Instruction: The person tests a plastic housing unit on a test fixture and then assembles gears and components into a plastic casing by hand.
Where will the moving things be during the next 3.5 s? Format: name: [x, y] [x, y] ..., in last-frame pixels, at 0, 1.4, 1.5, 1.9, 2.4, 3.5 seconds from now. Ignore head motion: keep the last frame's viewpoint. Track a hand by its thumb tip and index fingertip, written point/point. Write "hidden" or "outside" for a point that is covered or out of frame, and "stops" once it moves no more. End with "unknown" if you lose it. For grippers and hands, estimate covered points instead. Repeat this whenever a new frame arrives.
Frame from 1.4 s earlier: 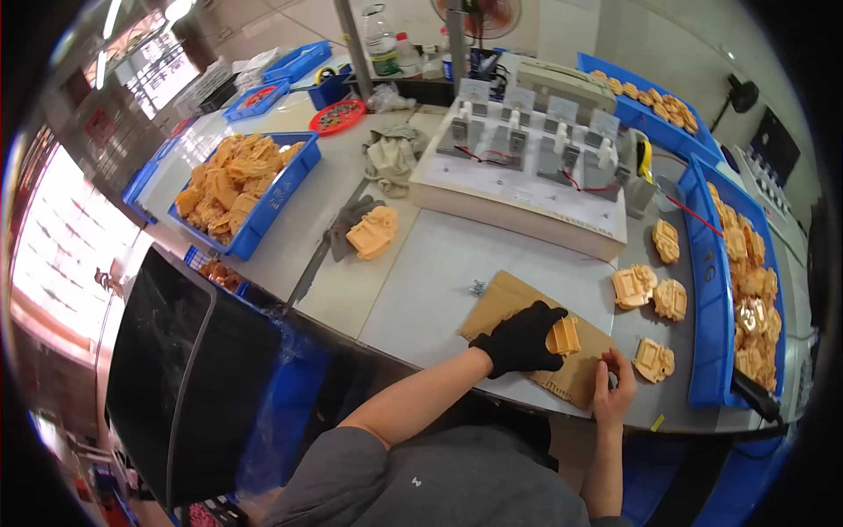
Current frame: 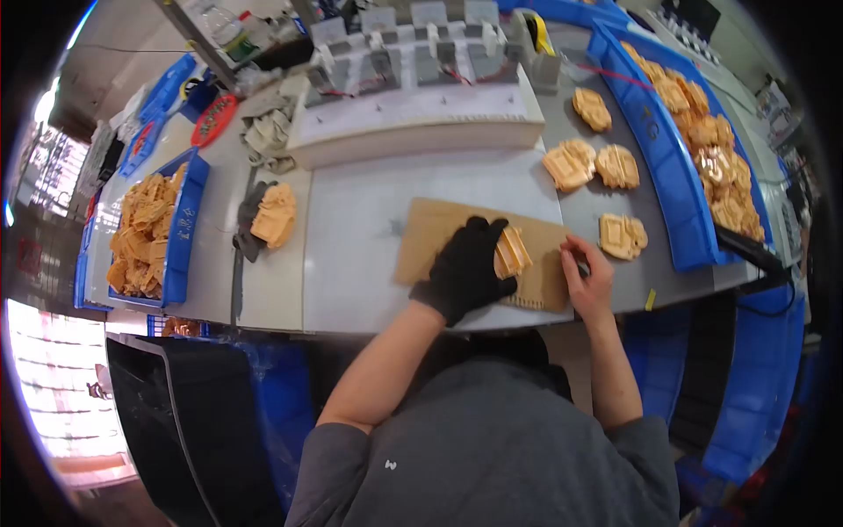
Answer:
left hand: [508, 278]/[501, 222] [505, 288]/[500, 222] [506, 286]/[500, 221] [513, 269]/[512, 206] [516, 269]/[505, 203] [490, 244]/[506, 234]

